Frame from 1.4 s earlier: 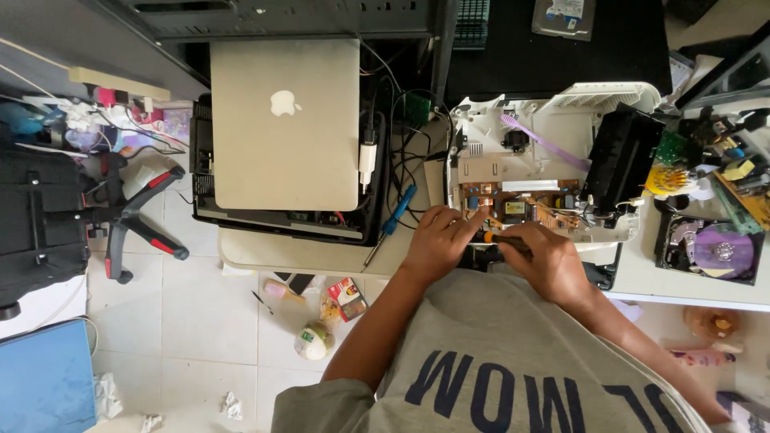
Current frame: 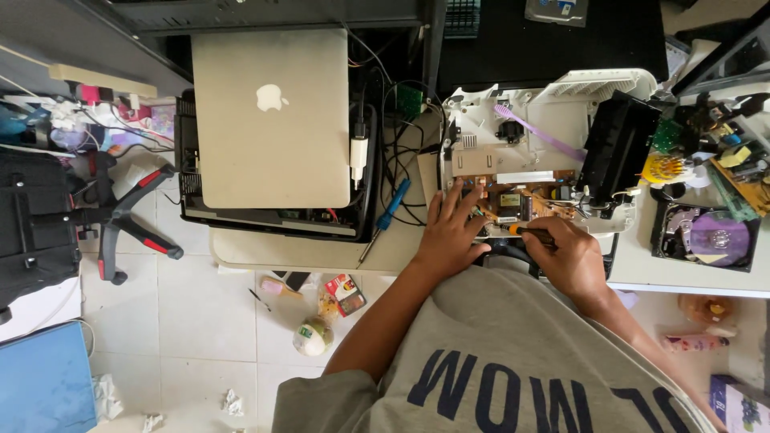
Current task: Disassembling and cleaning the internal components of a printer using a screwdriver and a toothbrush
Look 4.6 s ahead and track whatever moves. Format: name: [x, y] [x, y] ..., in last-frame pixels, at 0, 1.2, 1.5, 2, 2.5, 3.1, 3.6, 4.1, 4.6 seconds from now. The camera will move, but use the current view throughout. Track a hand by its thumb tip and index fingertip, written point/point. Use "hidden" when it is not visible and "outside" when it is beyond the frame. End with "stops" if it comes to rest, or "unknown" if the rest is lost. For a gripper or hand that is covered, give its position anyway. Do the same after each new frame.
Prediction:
orange and black screwdriver: [523, 231] [495, 227] [485, 223] [487, 227] [478, 228] [466, 219] stops
left hand: [494, 250]/[484, 220] [471, 244]/[451, 205] [465, 236]/[449, 213] [464, 237]/[451, 219] [469, 241]/[452, 226] [463, 234]/[453, 226] [462, 234]/[455, 226] [464, 236]/[454, 230] [475, 231]/[468, 221]
right hand: [525, 236]/[528, 226] [494, 234]/[494, 221] [485, 229]/[483, 216] [485, 232]/[485, 221] [477, 231]/[481, 224] [459, 226]/[465, 211] [456, 229]/[454, 214] [466, 231]/[455, 217] [462, 230]/[465, 215]

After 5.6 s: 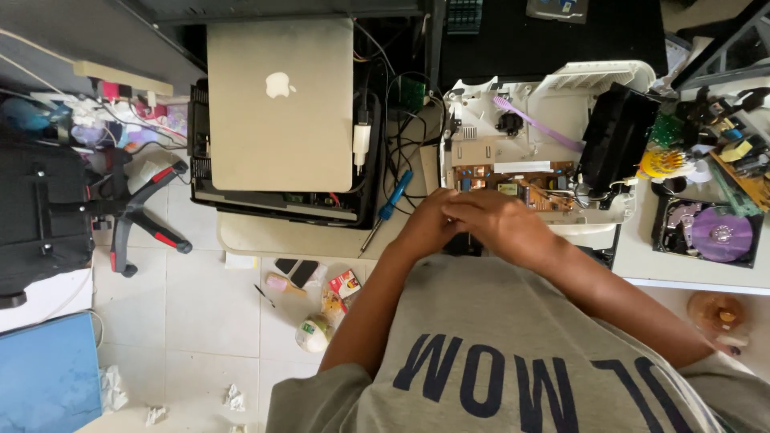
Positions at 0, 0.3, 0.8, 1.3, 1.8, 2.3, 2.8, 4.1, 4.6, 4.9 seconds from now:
left hand: [470, 223]/[469, 205] [469, 214]/[467, 200] [467, 217]/[468, 202] [467, 219]/[468, 199] [466, 216]/[474, 205] [463, 218]/[471, 202] [452, 221]/[455, 211] [462, 225]/[455, 213] stops
right hand: [451, 225]/[445, 212] [460, 217]/[470, 203] [456, 217]/[466, 206] [459, 222]/[463, 202] [461, 226]/[456, 211] [460, 227]/[463, 204] [479, 205]/[477, 192] unknown

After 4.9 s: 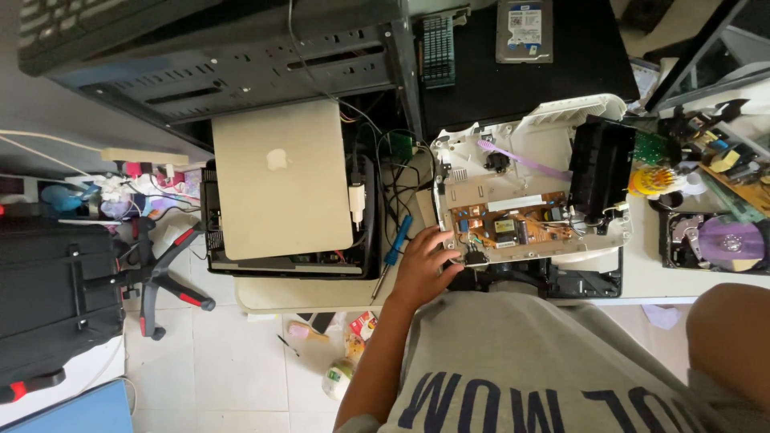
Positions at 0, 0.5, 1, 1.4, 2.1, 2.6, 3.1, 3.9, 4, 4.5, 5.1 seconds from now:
orange and black screwdriver: hidden [502, 161] [493, 176] stops
purple toothbrush: [523, 161] [523, 161] [508, 151] [511, 149] [508, 234] [507, 240] [501, 239] [537, 228] [538, 224] stops
left hand: [465, 264]/[457, 253] [477, 253]/[465, 235] [479, 251]/[466, 212] [479, 251]/[459, 208] [480, 250]/[461, 208] [480, 249]/[472, 219] [478, 248]/[473, 220] [480, 220]/[469, 219] [484, 222]/[471, 218] [483, 229]/[468, 209] [477, 233]/[454, 193]

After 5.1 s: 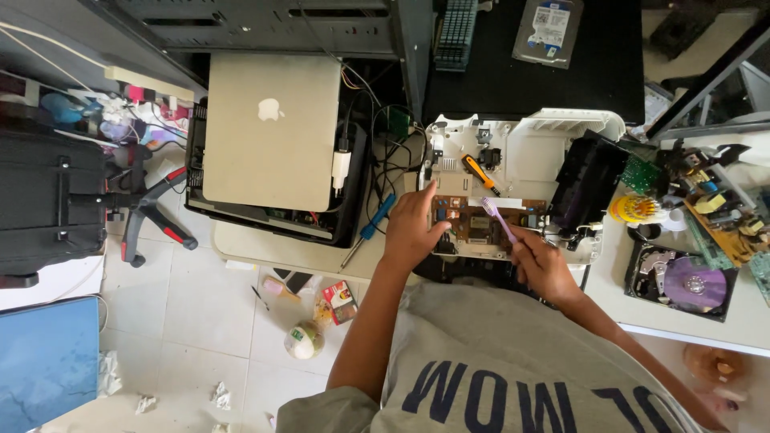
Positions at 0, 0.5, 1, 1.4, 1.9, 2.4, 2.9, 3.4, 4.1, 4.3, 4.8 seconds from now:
left hand: [449, 225]/[435, 182] [458, 233]/[440, 187] [454, 233]/[429, 195] [456, 233]/[432, 195] [453, 230]/[435, 198] [451, 231]/[434, 199] [451, 233]/[434, 197] stops

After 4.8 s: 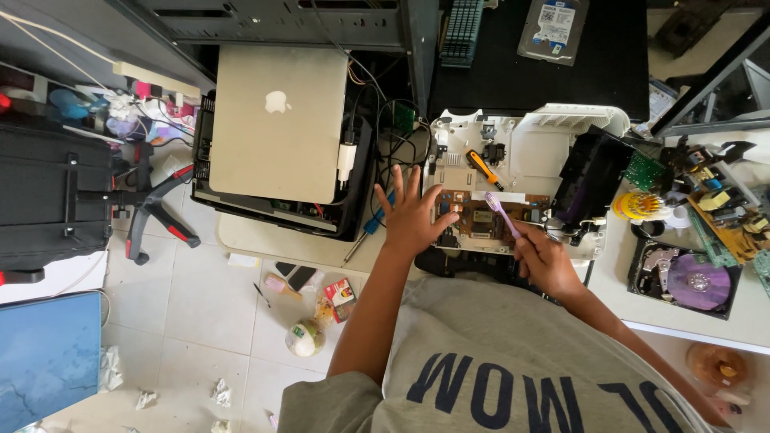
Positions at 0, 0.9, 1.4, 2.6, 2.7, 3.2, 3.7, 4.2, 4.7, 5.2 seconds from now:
purple toothbrush: [508, 220] [507, 218] [507, 221] [512, 208] stops
left hand: [459, 215]/[440, 187] [462, 218]/[440, 185] [460, 219]/[431, 179] [427, 159]/[424, 147] [428, 155]/[429, 143] [429, 151]/[437, 145] [437, 181]/[433, 174] [441, 173]/[437, 165] [439, 164]/[441, 163] [438, 164]/[437, 168]

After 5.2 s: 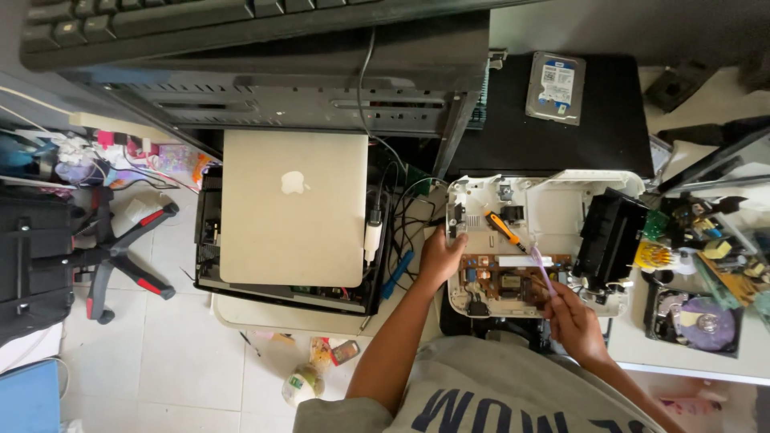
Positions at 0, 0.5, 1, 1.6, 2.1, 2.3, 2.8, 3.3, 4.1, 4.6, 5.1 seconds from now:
purple toothbrush: [544, 272] [548, 269] [550, 277] [547, 277] [491, 228] [469, 225] [463, 221] [460, 229] [459, 228] [460, 221] [461, 221]
left hand: [464, 234]/[459, 233] [467, 239]/[464, 230] [470, 241]/[464, 240] [464, 251]/[462, 244] [456, 235]/[457, 236] stops
right hand: [557, 298]/[545, 280] [559, 301]/[547, 285] [562, 305]/[549, 289] [554, 303]/[542, 289] [496, 245]/[492, 230] [484, 239]/[474, 225] [477, 240]/[470, 226] [477, 237]/[471, 229] [476, 239]/[476, 235] [476, 236]/[475, 229] [477, 236]/[477, 226]

